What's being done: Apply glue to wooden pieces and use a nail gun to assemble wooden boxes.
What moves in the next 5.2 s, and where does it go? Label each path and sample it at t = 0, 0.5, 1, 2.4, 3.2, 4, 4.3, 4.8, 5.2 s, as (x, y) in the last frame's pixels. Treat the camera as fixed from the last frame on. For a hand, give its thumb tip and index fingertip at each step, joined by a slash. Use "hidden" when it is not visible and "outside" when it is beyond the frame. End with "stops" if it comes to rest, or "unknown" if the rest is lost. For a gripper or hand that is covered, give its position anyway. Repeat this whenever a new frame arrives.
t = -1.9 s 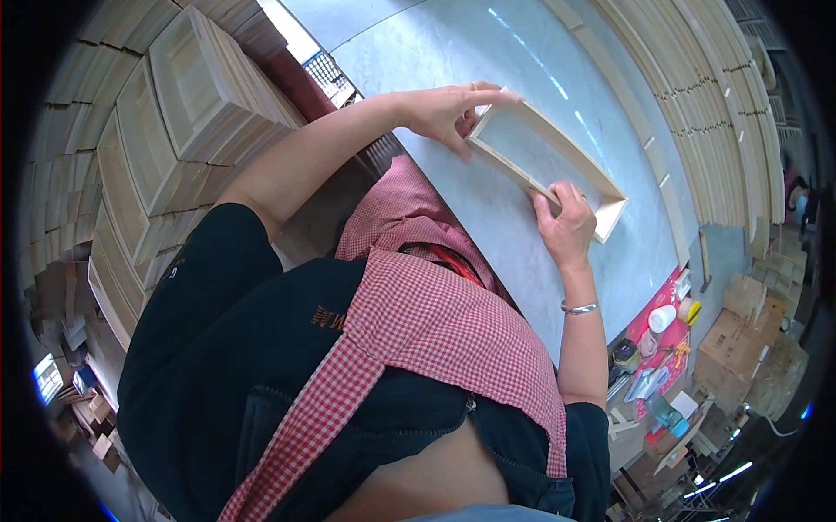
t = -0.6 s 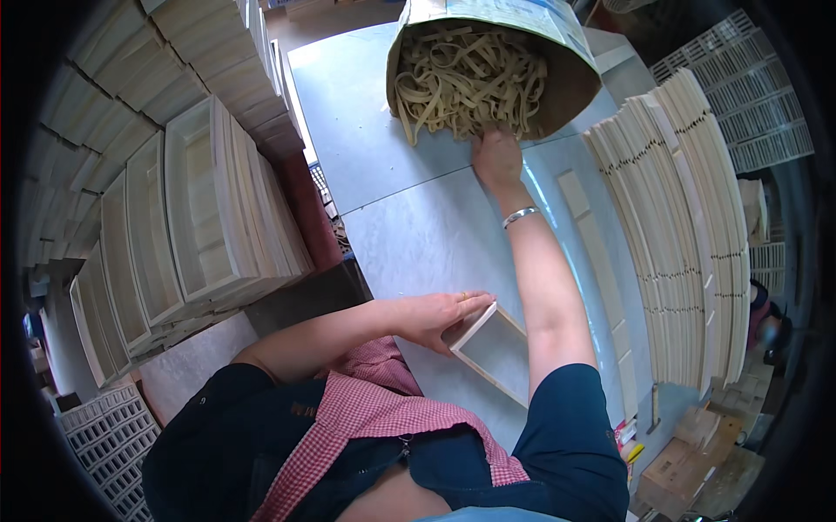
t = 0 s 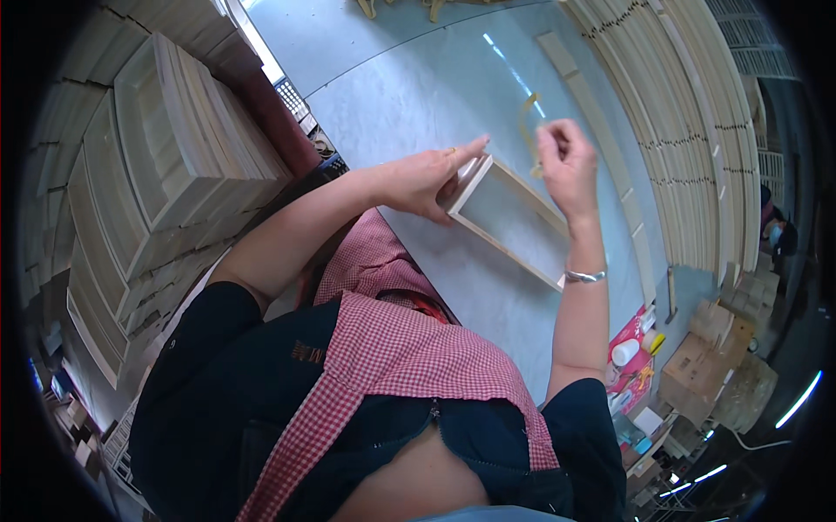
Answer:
rectangular wooden box frame: (519, 222) (526, 218) (524, 227) (518, 221) (517, 222) (517, 227) (529, 236) (531, 250) (535, 245)
tan rubber band: (530, 130) (507, 163) hidden hidden hidden hidden hidden hidden hidden
left hand: (442, 219)/(484, 149) (440, 217)/(490, 135) (443, 217)/(484, 153) (443, 199)/(454, 155) (448, 186)/(445, 170) (446, 202)/(449, 184) (471, 166)/(461, 175) (493, 163)/(480, 185) (479, 204)/(483, 195)
right hand: (540, 140)/(541, 144) (484, 192)/(484, 189) (482, 191)/(482, 187) (565, 289)/(582, 264) (567, 286)/(583, 271) (568, 296)/(564, 286) (601, 311)/(587, 298) (608, 303)/(578, 298) (583, 321)/(577, 308)

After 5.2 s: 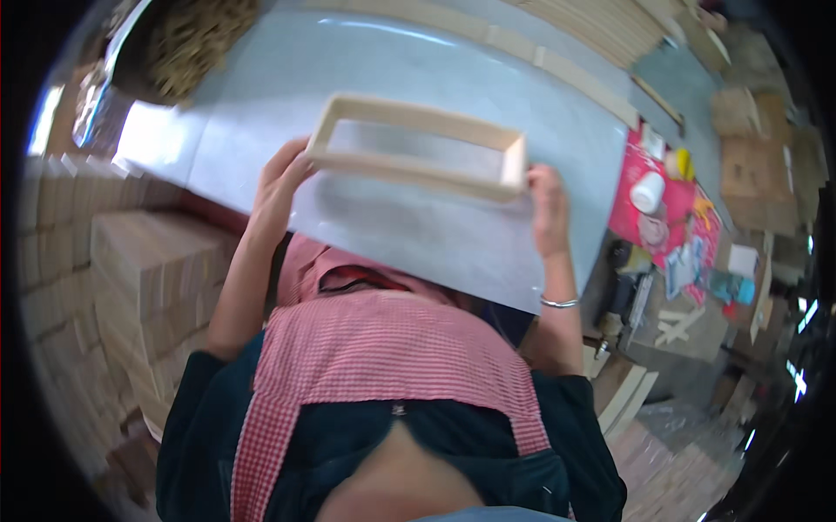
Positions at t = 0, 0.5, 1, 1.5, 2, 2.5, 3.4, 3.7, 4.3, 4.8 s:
white glue bottle with red nozzle: (647, 192) (653, 191) (616, 158) (390, 182) (386, 160) (405, 130) (557, 177) (581, 188) (578, 243) (415, 203)
left hand: (309, 155)/(321, 145) (263, 174)/(278, 185) (294, 180)/(294, 192) (294, 202)/(294, 202) (284, 197)/(288, 193) (285, 200)/(285, 197) (278, 191)/(281, 187) (276, 191)/(281, 186) (279, 192)/(280, 192) (280, 193)/(285, 199)
right hand: (538, 183)/(526, 176) (640, 183)/(656, 200) (631, 174)/(641, 168) (399, 189)/(424, 143) (387, 168)/(418, 123) (401, 135)/(438, 98) (556, 177)/(589, 162) (579, 187)/(612, 178) (578, 243)/(609, 229) (418, 210)/(446, 173)

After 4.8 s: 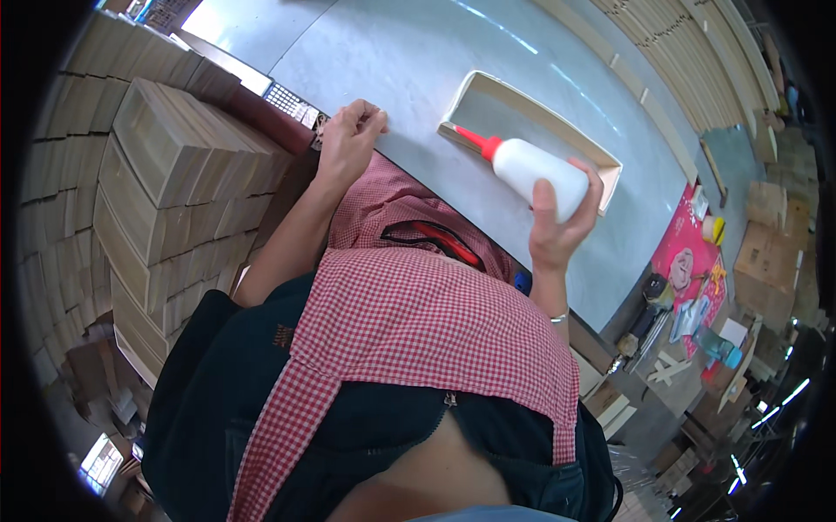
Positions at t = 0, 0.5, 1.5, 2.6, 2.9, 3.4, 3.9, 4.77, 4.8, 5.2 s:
white glue bottle with red nozzle: (537, 176) (555, 189) (637, 270) (684, 246) stops
thin wooden panel: hidden hidden hidden hidden hidden hidden (541, 393) (554, 137) (547, 138) (534, 133)
left hand: (381, 117)/(380, 126) (376, 114)/(375, 125) (370, 100)/(368, 124) (330, 64)/(320, 87) (315, 64)/(309, 88) (312, 71)/(303, 91) (334, 56)/(330, 75) (366, 113)/(358, 118) (372, 125)/(366, 127) (408, 127)/(407, 126)
right hand: (546, 183)/(574, 162) (557, 193)/(587, 176) (638, 271)/(659, 272) (602, 384)/(595, 391) (578, 364)/(560, 377) (552, 395)/(536, 403) (531, 378)/(516, 397) (599, 231)/(629, 163) (599, 225)/(625, 155) (597, 206)/(608, 134)

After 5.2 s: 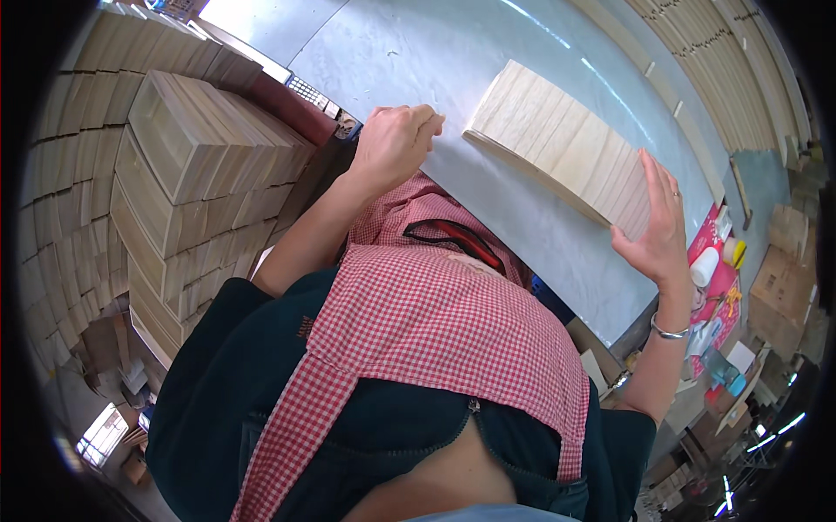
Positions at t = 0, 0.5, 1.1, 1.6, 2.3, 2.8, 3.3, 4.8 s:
yellow pneumatic nail gun: (657, 323) (657, 323) (657, 323) (657, 323) (657, 323) (657, 323) (657, 323) (669, 304)
left hand: (434, 130)/(432, 127) (416, 124)/(419, 126) (397, 104)/(398, 107) (456, 139)/(447, 122) (464, 137)/(458, 125) (458, 134)/(453, 121) (455, 131)/(448, 121) (571, 185)/(593, 156)
right hand: (622, 226)/(640, 154) (621, 227)/(637, 154) (620, 229)/(638, 156) (618, 224)/(632, 152) (607, 215)/(617, 147) (635, 232)/(659, 209) (619, 240)/(622, 239) (654, 312)/(660, 313)

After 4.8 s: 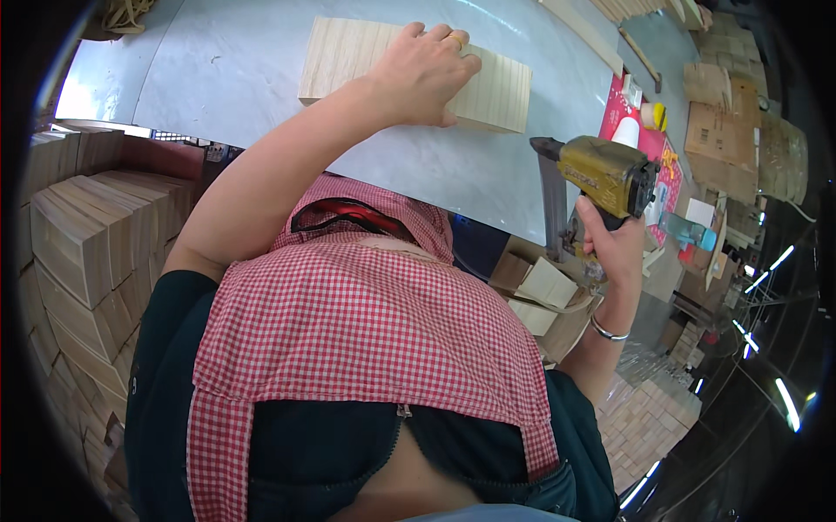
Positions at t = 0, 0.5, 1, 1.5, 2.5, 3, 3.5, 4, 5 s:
rectangular wooden box frame: (415, 89) (415, 90) (416, 86) (448, 81) (431, 72) (434, 66) (378, 40) (383, 45) (386, 45)
thin wooden panel: (418, 70) (417, 73) (417, 71) (449, 70) (434, 61) (437, 55) (389, 32) stops
yellow pneumatic nail gun: (598, 185) (592, 174) (579, 163) (560, 143) (472, 131) (464, 127) (539, 156) (484, 194) (637, 240)
left hand: (442, 104)/(455, 67) (445, 106)/(462, 65) (329, 90)/(344, 52) (365, 94)/(375, 55) (353, 111)/(356, 61) (357, 112)/(362, 56) (363, 142)/(360, 105) outside (544, 231)/(538, 207)
right hand: (585, 199)/(593, 198) (570, 190)/(576, 195) (561, 182)/(570, 181) (542, 166)/(552, 165) (449, 170)/(464, 146) (437, 173)/(452, 151) (514, 180)/(532, 165) (468, 227)/(481, 204) (632, 245)/(609, 249)

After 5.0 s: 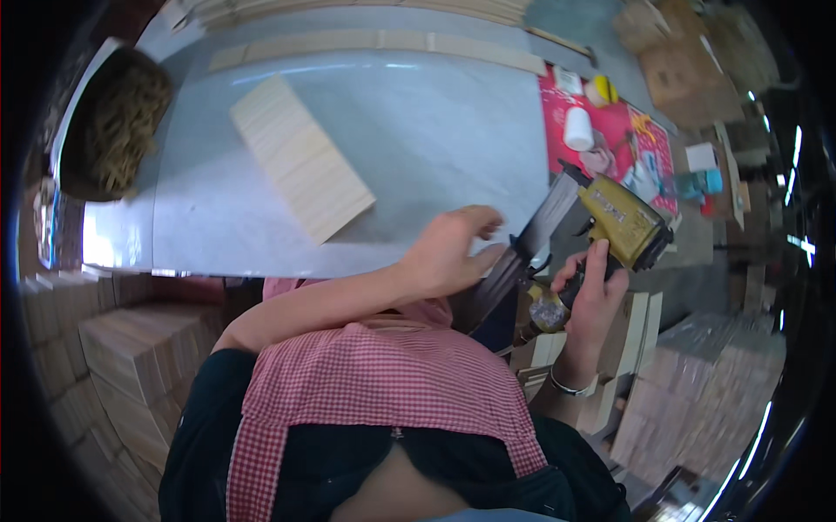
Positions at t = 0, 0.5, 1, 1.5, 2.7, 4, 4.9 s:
yellow pneumatic nail gun: (601, 232) (582, 235) (589, 231) (585, 229) (583, 230) (575, 220) (450, 206)
strip of metal nails: hidden hidden hidden (624, 190) (562, 204) hidden hidden
left hand: (504, 267)/(497, 246) (507, 296)/(497, 298) (504, 295)/(500, 291) (497, 294)/(495, 287) (497, 313)/(490, 297) (494, 273)/(496, 248) (289, 190)/(265, 173)
right hand: (597, 241)/(577, 255) (596, 231)/(579, 247) (631, 196)/(632, 199) (624, 203)/(624, 202) (560, 220)/(564, 210) (575, 234)/(576, 235) (455, 241)/(465, 227)

